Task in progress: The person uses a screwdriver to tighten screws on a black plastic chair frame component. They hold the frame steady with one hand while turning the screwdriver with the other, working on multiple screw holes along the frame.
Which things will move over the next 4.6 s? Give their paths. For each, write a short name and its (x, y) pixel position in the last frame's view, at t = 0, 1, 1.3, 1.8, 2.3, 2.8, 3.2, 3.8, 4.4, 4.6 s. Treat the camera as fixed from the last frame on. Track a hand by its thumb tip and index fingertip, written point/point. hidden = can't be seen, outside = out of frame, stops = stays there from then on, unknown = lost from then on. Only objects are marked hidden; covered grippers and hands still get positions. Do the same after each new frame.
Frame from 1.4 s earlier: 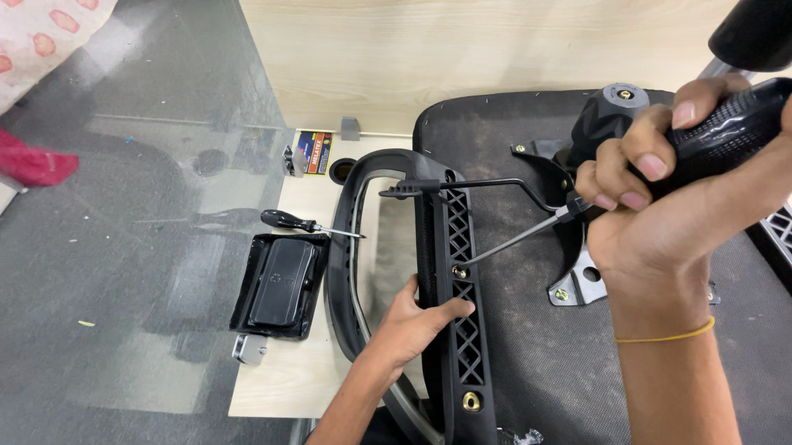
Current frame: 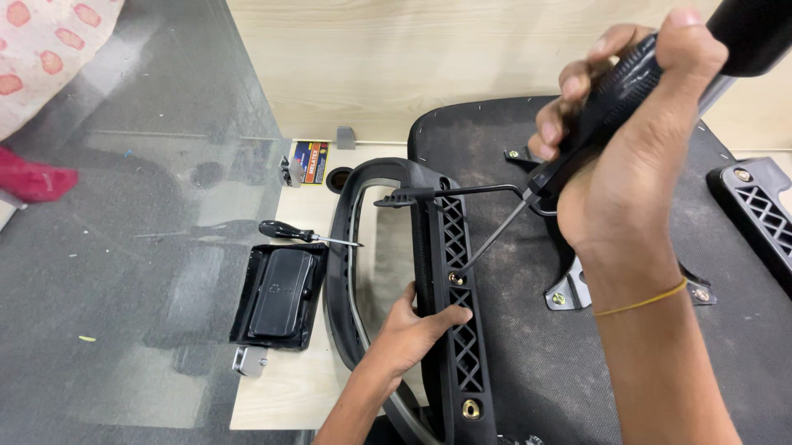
large black-handled screwdriver: (575, 146) (522, 151) (516, 154) (522, 142) (513, 119) (519, 137) (560, 136) (591, 155) (520, 153) (523, 144)
left hand: (466, 313)/(439, 291) (458, 283)/(434, 293) (458, 285)/(433, 294) (464, 278)/(419, 261) (499, 223)/(483, 270) (501, 222)/(477, 273) (480, 221)/(489, 213) (448, 228)/(454, 223) (476, 252)/(483, 256) (473, 248)/(479, 259)
right hand: (693, 66)/(599, 101) outside/(547, 58) outside/(534, 69) outside/(535, 62) outside/(490, 53) outside/(522, 49) (635, 17)/(583, 58) (675, 42)/(656, 88) (583, 25)/(540, 61) outside/(544, 33)

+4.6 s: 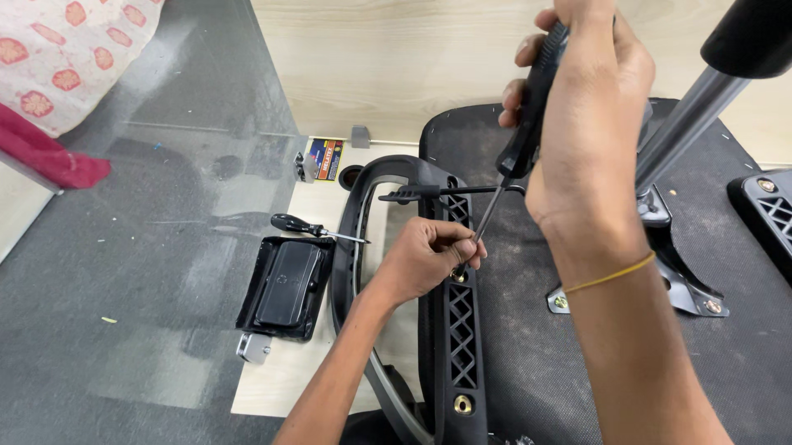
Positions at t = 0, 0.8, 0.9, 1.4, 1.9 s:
large black-handled screwdriver: (525, 138) (557, 133) (557, 140) (533, 145) (513, 158)
left hand: (476, 244)/(482, 256) (475, 244)/(481, 260) (466, 244)/(474, 261) (471, 251)/(475, 272) (474, 249)/(472, 276)
right hand: outside/(542, 24) (668, 9)/(583, 75) (672, 37)/(596, 82) (594, 19)/(557, 75) outside/(530, 73)

